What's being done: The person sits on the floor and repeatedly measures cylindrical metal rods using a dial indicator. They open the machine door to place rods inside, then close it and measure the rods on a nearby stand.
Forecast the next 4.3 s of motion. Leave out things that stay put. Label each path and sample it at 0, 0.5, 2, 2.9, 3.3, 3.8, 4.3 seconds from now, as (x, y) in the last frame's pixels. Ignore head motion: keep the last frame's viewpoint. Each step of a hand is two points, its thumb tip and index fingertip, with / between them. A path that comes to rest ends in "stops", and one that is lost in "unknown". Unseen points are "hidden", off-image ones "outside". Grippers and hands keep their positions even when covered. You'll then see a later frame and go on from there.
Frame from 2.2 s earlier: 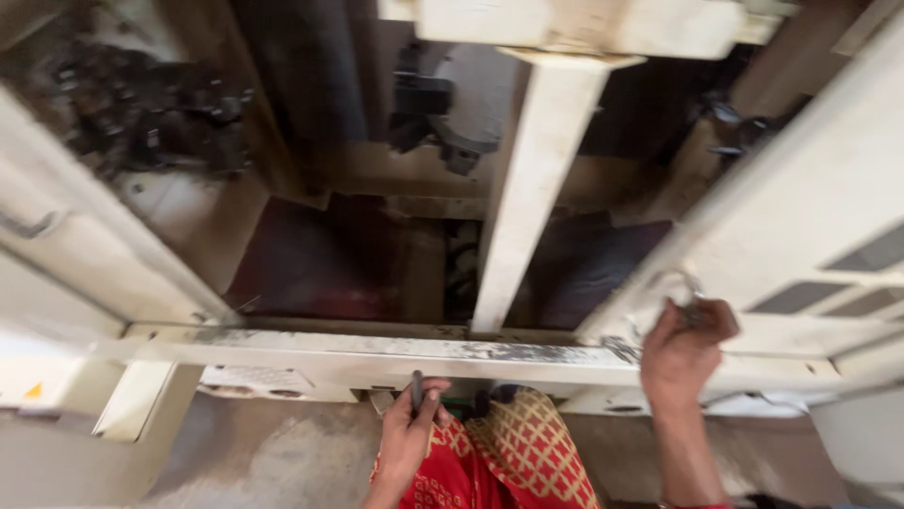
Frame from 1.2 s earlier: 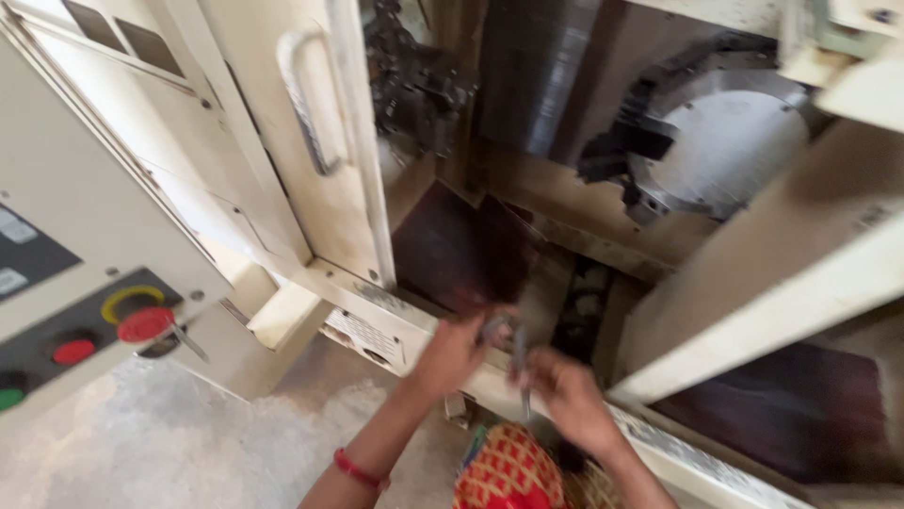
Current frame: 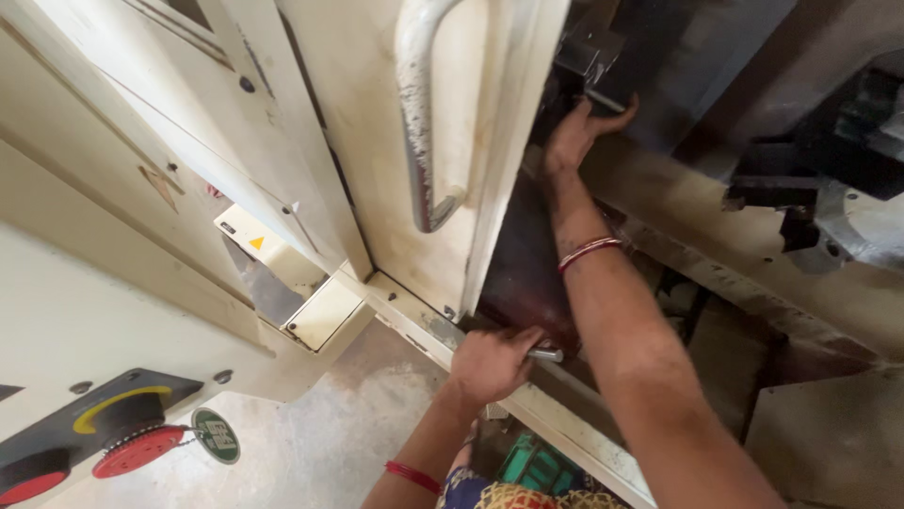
cylindrical steel rod: (541, 353) (541, 354) (665, 459) outside outside outside hidden
left hand: (530, 360)/(539, 328) (530, 359)/(541, 330) (667, 449)/(667, 435) outside outside outside outside
right hand: (588, 96)/(642, 93) (568, 92)/(636, 85) outside outside outside outside outside

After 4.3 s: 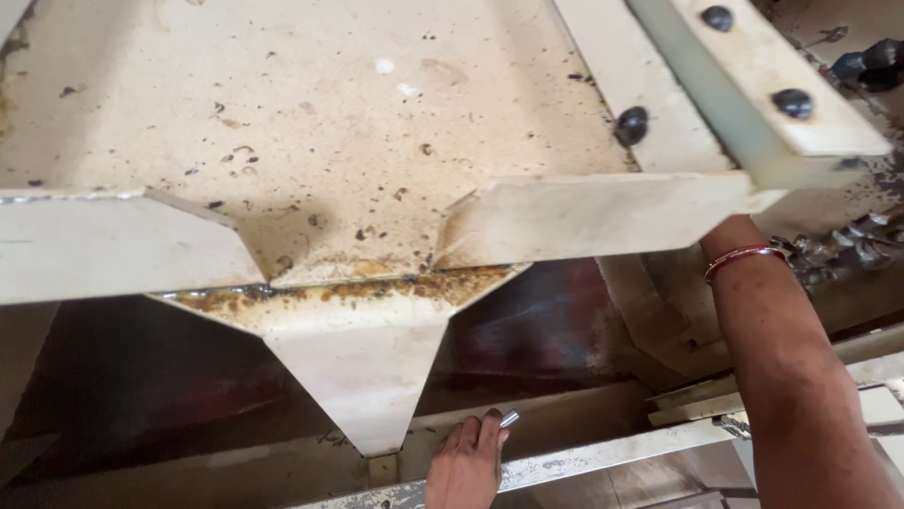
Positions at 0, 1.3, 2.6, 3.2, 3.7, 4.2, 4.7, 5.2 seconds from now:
cream sliding machine door with windows: (847, 365) (847, 365) (882, 337) (709, 297) (666, 304) (617, 312) (561, 321) (598, 305)
cylindrical steel rod: (504, 423) (507, 419) (507, 405) (497, 452) outside outside outside outside
left hand: (502, 435)/(491, 423) (505, 430)/(494, 412) (503, 415)/(491, 406) (491, 448)/(487, 437) outside outside outside outside
right hand: (662, 184)/(678, 156) (651, 207)/(664, 180) outside (688, 382)/(673, 364) unknown

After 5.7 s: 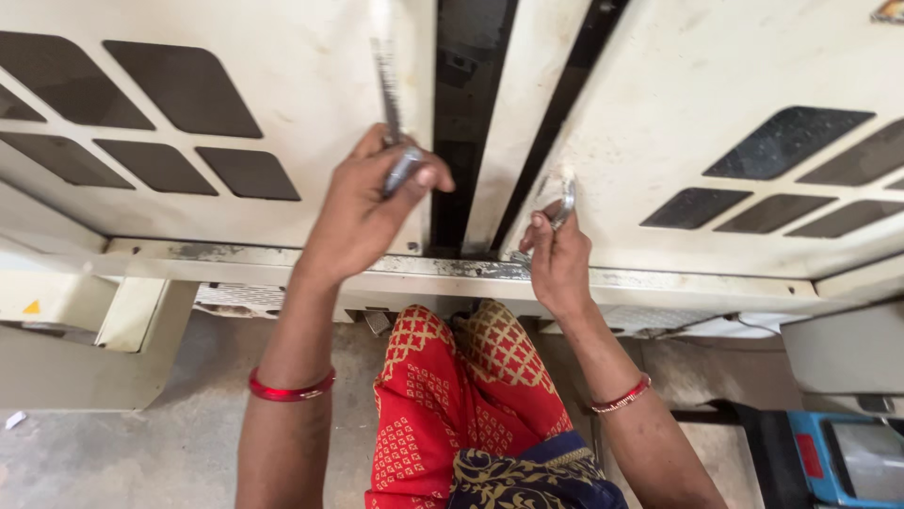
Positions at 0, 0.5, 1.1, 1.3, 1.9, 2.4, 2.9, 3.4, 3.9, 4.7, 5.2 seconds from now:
cream sliding machine door with windows: (720, 141) (760, 169) (705, 192) stops
cream sliding machine door with windows: (240, 120) (340, 118) (447, 229) stops
cylindrical steel rod: (401, 171) (519, 210) (487, 303) (525, 336) (754, 475) outside outside outside outside outside outside
left hand: (439, 172)/(444, 182) (554, 215)/(566, 212) (488, 275)/(503, 263) (541, 323)/(564, 323) (529, 316)/(542, 294) (506, 301)/(527, 270) (494, 303)/(515, 281) (495, 303)/(518, 281) (493, 302)/(515, 281) (493, 302)/(515, 283) (489, 302)/(509, 286)
right hand: (539, 215)/(534, 224) (537, 227)/(531, 200) (535, 309)/(548, 276) (535, 372)/(540, 341) (739, 471)/(747, 470) (901, 466)/outside (876, 473)/(891, 477) (869, 464)/(883, 476) (856, 468)/(869, 480) (862, 466)/(877, 477) (874, 468)/(886, 476)

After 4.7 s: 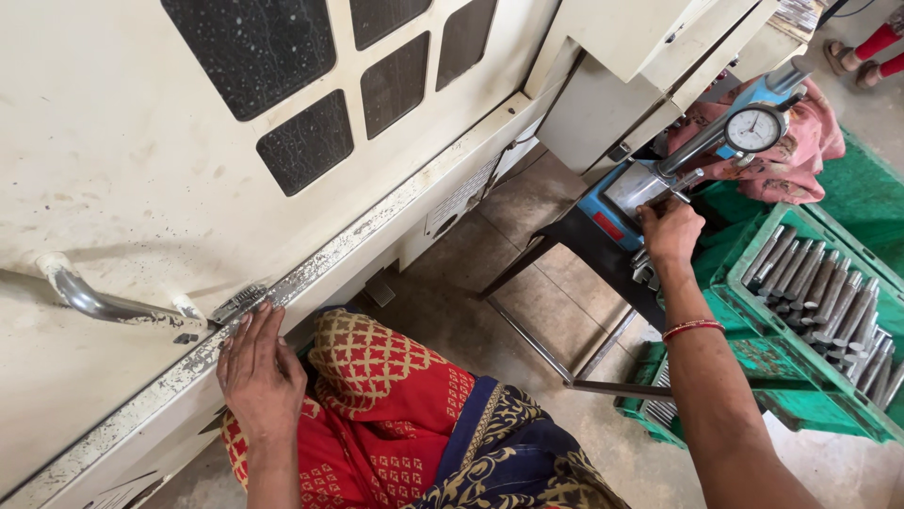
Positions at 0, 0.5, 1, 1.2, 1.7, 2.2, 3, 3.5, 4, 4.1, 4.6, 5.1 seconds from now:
right hand: (642, 207)/(655, 207) (648, 203)/(658, 201) (651, 201)/(660, 203) (655, 200)/(661, 203) (656, 200)/(661, 200) (654, 203)/(670, 200) (645, 215)/(653, 213) (648, 215)/(656, 212) (655, 208)/(663, 207) (656, 207)/(664, 208) (660, 204)/(669, 203) (658, 206)/(677, 202)

